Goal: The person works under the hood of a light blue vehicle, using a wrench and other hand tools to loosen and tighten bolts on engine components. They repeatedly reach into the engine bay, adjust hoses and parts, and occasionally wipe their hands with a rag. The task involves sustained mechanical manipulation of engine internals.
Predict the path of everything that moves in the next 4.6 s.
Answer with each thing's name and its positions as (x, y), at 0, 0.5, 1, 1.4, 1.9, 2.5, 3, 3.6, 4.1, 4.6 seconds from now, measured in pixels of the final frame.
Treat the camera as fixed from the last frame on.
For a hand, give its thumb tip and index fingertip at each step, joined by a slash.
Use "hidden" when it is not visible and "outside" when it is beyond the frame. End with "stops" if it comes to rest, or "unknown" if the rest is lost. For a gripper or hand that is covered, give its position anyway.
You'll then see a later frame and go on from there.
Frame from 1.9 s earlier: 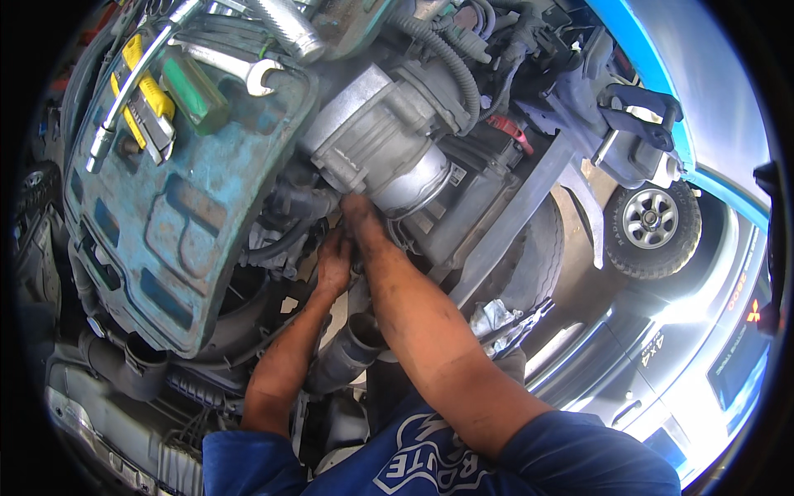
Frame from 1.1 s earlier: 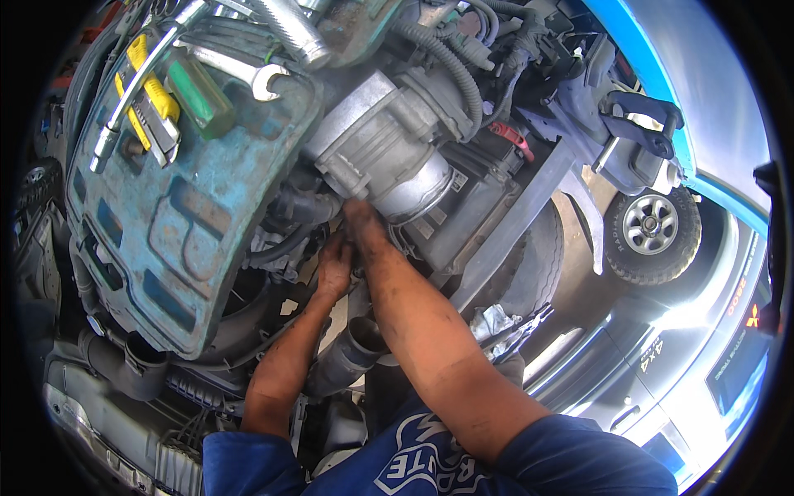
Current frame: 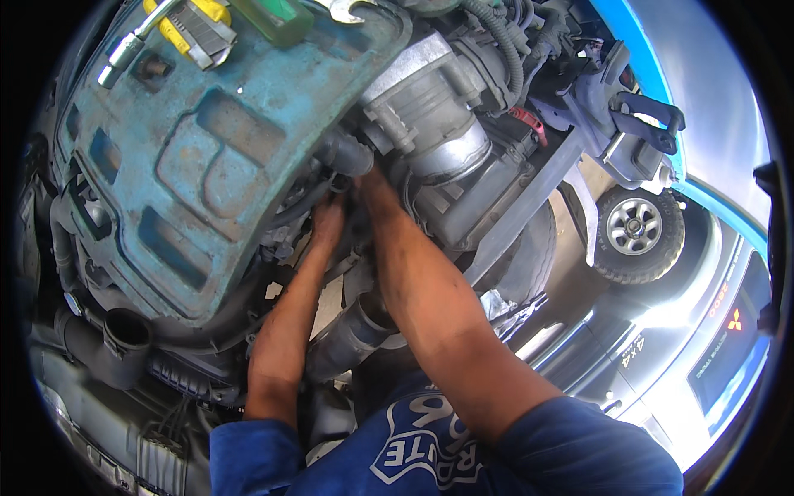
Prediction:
left hand: (340, 192)/(343, 184) (336, 192)/(340, 186) (337, 191)/(339, 186) (336, 190)/(334, 187) (338, 191)/(334, 185) (330, 170)/(341, 167) unknown
right hand: (328, 137)/(321, 136) (336, 147)/(327, 144) (336, 153)/(327, 150) (349, 140)/(337, 137) (351, 139)/(337, 136) (365, 132)/(348, 129) (346, 142)/(330, 139) (343, 137)/(328, 136) (340, 136)/(324, 136) (346, 143)/(330, 142)

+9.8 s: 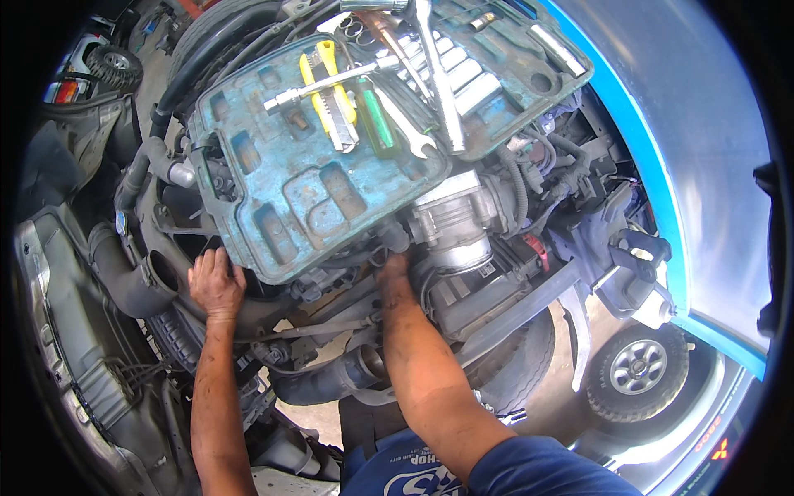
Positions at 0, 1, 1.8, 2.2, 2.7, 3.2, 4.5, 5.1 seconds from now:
left hand: (232, 264)/(225, 254) (233, 259)/(225, 252) (233, 258)/(227, 250) (232, 259)/(225, 250) (233, 259)/(225, 250) (234, 258)/(227, 253) (238, 253)/(231, 248) (242, 248)/(236, 246)
right hand: (391, 230)/(387, 225) (395, 235)/(387, 230) (390, 235)/(392, 228) (387, 239)/(390, 234) (391, 237)/(388, 232) (397, 229)/(389, 223) (398, 231)/(384, 227) (415, 220)/(395, 220)

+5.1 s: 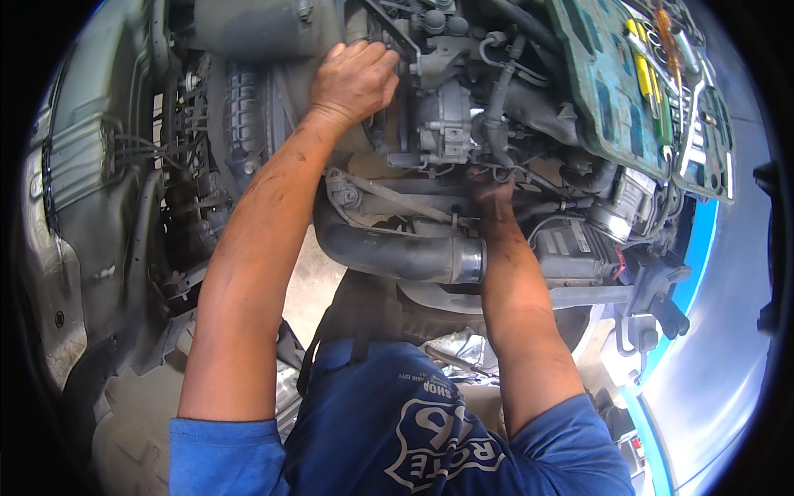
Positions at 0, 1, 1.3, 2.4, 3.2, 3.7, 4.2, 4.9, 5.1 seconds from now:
right hand: (511, 165)/(496, 152) (502, 161)/(491, 151) (501, 164)/(492, 155) (512, 154)/(503, 147) (518, 161)/(506, 152) (510, 160)/(502, 154) (512, 161)/(501, 153) (493, 163)/(485, 153) (491, 159)/(484, 154)

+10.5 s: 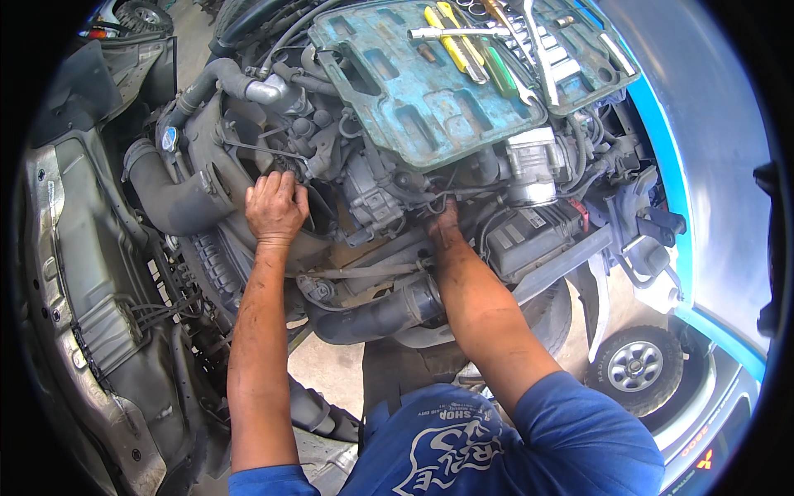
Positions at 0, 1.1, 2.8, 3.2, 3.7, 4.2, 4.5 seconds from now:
left hand: (297, 184)/(291, 180) (295, 180)/(288, 176) (275, 186)/(266, 175) (269, 177)/(258, 164) (273, 180)/(264, 170) stops
right hand: (440, 188)/(436, 184) (463, 216)/(451, 205) (607, 240)/(609, 235) (609, 251)/(610, 244) (608, 239)/(611, 229) (613, 247)/(615, 236) (613, 263)/(617, 247)

